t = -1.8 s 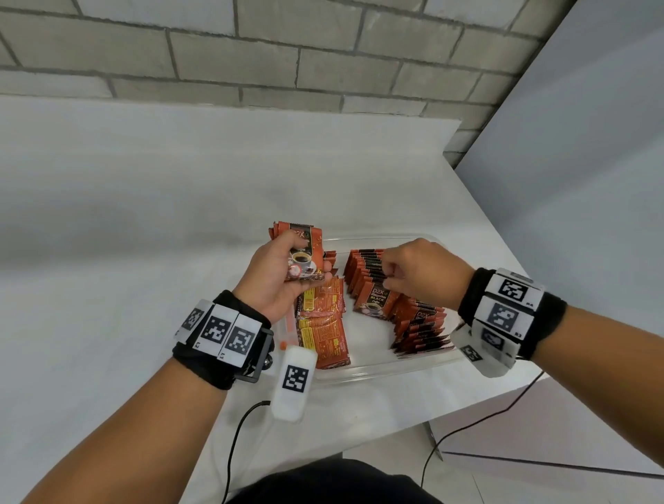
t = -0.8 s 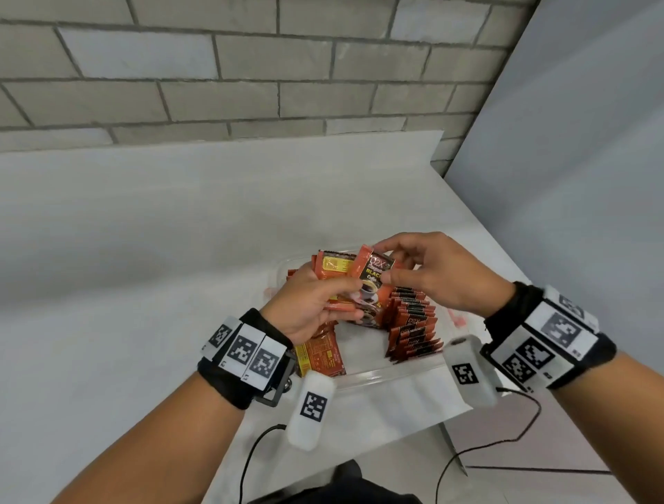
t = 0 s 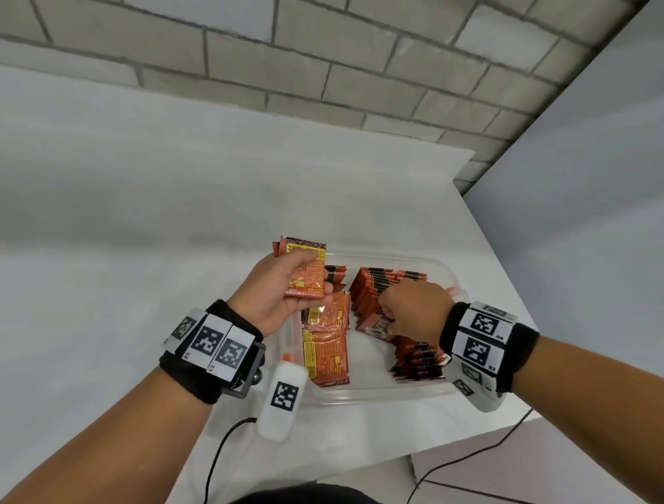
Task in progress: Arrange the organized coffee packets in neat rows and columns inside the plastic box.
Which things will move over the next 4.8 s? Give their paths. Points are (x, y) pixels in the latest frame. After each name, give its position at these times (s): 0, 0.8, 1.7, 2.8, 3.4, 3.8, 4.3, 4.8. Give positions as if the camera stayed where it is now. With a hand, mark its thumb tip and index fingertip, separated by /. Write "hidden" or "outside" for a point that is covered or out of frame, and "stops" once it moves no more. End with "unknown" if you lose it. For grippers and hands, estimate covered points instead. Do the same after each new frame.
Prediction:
small stack of orange coffee packets: (303, 267) (302, 268) (303, 268) (343, 268) (316, 275) (305, 279) stops
orange coffee packet: (376, 320) (374, 320) (377, 322) (397, 323) hidden hidden hidden hidden
orange coffee packet: hidden hidden hidden (372, 279) (383, 320) (374, 325) (375, 325) (381, 329)
left hand: (318, 253)/(324, 259) (320, 254)/(325, 262) (316, 258)/(323, 264) (375, 272)/(385, 265) (346, 253)/(349, 256) (328, 257)/(335, 261) (331, 259)/(335, 263) (321, 267)/(327, 271)
right hand: (394, 317)/(397, 317) (393, 309)/(394, 308) (389, 311)/(397, 303) (394, 283)/(400, 255) (399, 318)/(403, 309) (393, 325)/(404, 327) (393, 316)/(404, 316) (387, 312)/(401, 308)

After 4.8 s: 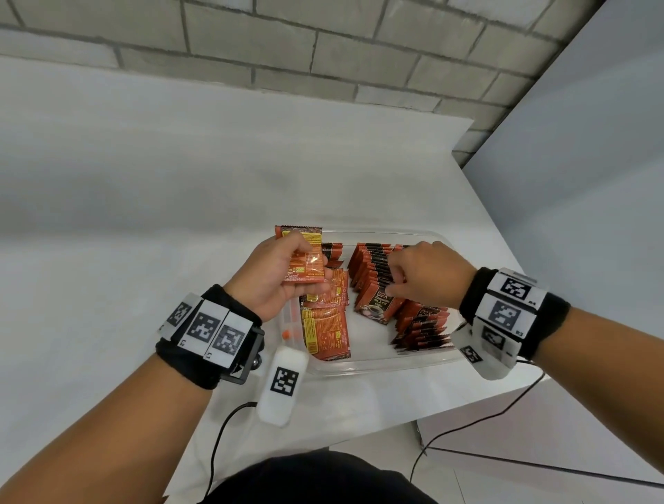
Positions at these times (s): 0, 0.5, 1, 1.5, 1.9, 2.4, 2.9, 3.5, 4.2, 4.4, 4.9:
orange coffee packet: hidden (369, 258) (396, 258) (379, 305) (377, 301) (377, 299) (376, 300) (383, 302) (386, 304) stops
left hand: (315, 243)/(321, 246) (382, 254)/(385, 246) (395, 250)/(405, 243) (385, 240)/(382, 256) (383, 249)/(388, 263) (386, 249)/(378, 257) (390, 251)/(394, 260) (395, 252)/(402, 263) (404, 248)/(413, 257) (400, 247)/(406, 257) (400, 242)/(404, 253)
right hand: (385, 286)/(399, 281) (382, 249)/(382, 238) (404, 248)/(398, 220) (395, 303)/(400, 298) (391, 301)/(398, 296) (391, 297)/(398, 298) (390, 297)/(392, 294) (389, 291)/(414, 287) (397, 312)/(407, 303) (394, 297)/(402, 292) (412, 266)/(415, 274)

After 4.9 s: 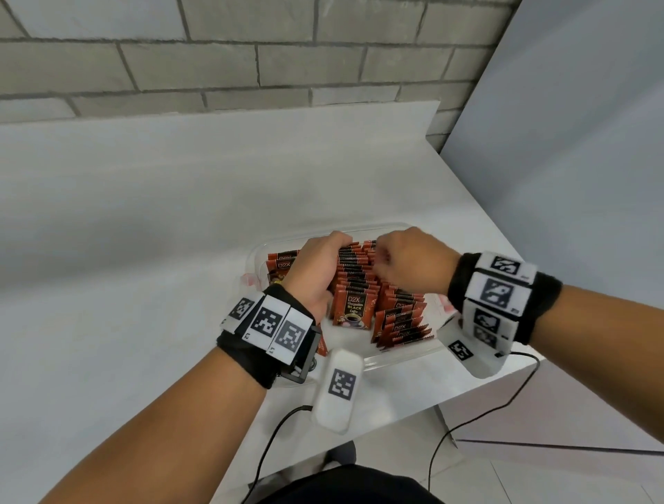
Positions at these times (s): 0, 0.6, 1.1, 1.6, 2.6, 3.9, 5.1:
left hand: (352, 240)/(355, 251) (390, 266)/(379, 281) (398, 270)/(382, 283) (398, 275)/(394, 291) (398, 276)/(396, 290) (254, 271)/(254, 247) (253, 270)/(253, 248)
right hand: (375, 262)/(382, 268) (413, 279)/(417, 283) (412, 284)/(412, 286) (409, 285)/(411, 273) (409, 298)/(413, 278) (335, 322)/(350, 326) (289, 292)/(286, 279)

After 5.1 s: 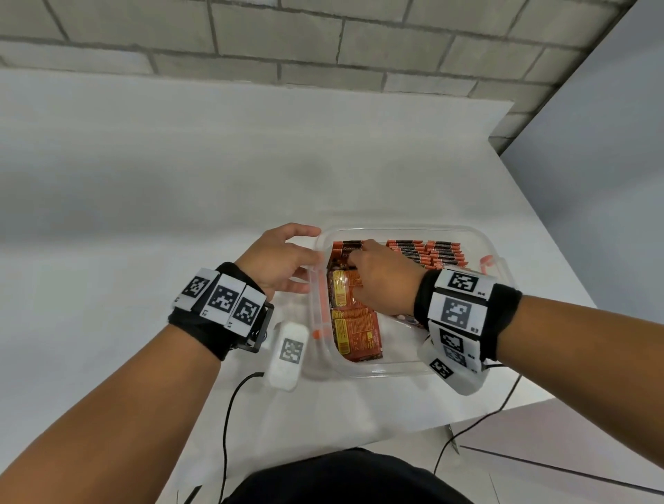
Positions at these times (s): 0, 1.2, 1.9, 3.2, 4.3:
thick stack of orange coffee packets: (352, 312) (356, 315) (403, 252) (432, 259) (441, 276)
left hand: (324, 256)/(324, 233) (323, 253)/(324, 231) (421, 238)/(423, 230) (430, 250)/(441, 243) (438, 264)/(450, 265)
right hand: (354, 283)/(349, 269) (354, 338)/(338, 314) (391, 241)/(372, 217) (425, 245)/(414, 230) (394, 311)/(410, 215)

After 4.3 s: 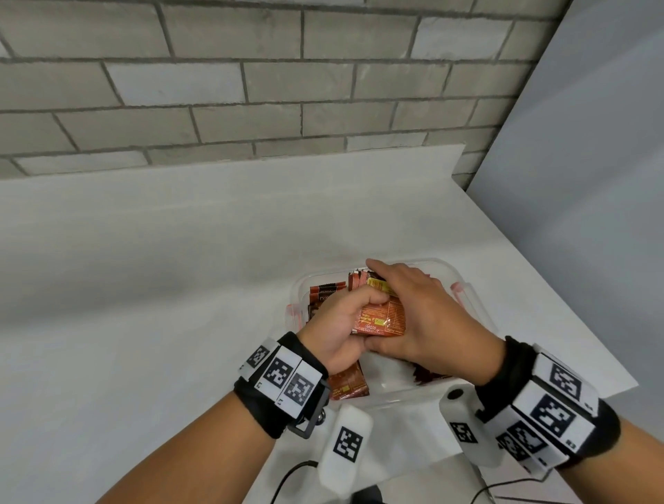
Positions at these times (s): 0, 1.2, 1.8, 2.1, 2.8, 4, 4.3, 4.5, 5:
thick stack of orange coffee packets: (377, 304) (361, 293) (320, 298) (319, 298) (319, 298) (351, 304) (348, 303) (341, 296) (337, 292)
orange coffee packet: hidden (393, 297) (387, 339) (381, 338) (388, 338) (392, 346) stops
orange coffee packet: hidden hidden hidden hidden hidden (368, 307) (389, 275) (373, 297) (373, 287)
left hand: (390, 295)/(399, 295) (387, 303)/(394, 285) (330, 281)/(337, 284) (331, 282)/(338, 285) (331, 283)/(338, 286) (376, 301)/(384, 290) (358, 271)/(377, 287) (371, 284)/(381, 285) (369, 291)/(375, 275)
right hand: (358, 344)/(362, 255) (400, 285)/(389, 257) (406, 324)/(408, 329) (398, 319)/(401, 326) (403, 322)/(402, 328) (381, 299)/(378, 270) (395, 288)/(413, 281) (387, 321)/(394, 317) (378, 314)/(384, 305)

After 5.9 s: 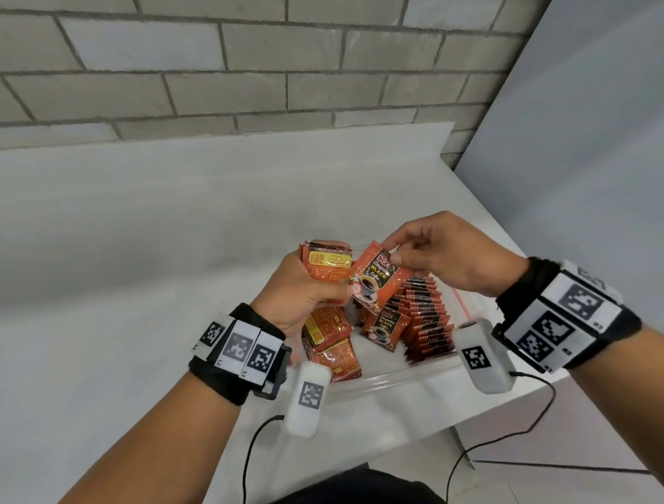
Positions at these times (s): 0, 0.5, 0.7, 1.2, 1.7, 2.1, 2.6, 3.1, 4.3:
thick stack of orange coffee packets: (327, 269) (314, 269) (314, 272) (315, 273) (314, 275) (316, 277) (342, 280) (325, 262) (317, 277)
orange coffee packet: (378, 276) (379, 319) (379, 326) (376, 324) (378, 327) (387, 332) (387, 332) (387, 332) hidden
orange coffee packet: hidden hidden hidden hidden hidden hidden (366, 288) (356, 288) (380, 324)
left hand: (358, 295)/(354, 256) (338, 263)/(335, 259) (336, 263)/(336, 264) (336, 263)/(337, 263) (333, 262)/(335, 265) (324, 267)/(330, 267) (377, 277)/(380, 271) (353, 274)/(355, 259) (341, 267)/(342, 269)
right hand: (387, 259)/(380, 252) (386, 313)/(388, 307) (392, 324)/(393, 322) (394, 314)/(399, 318) (392, 319)/(395, 315) (385, 302)/(391, 292) (377, 276)/(376, 263) (367, 306)/(371, 289) (401, 328)/(411, 326)

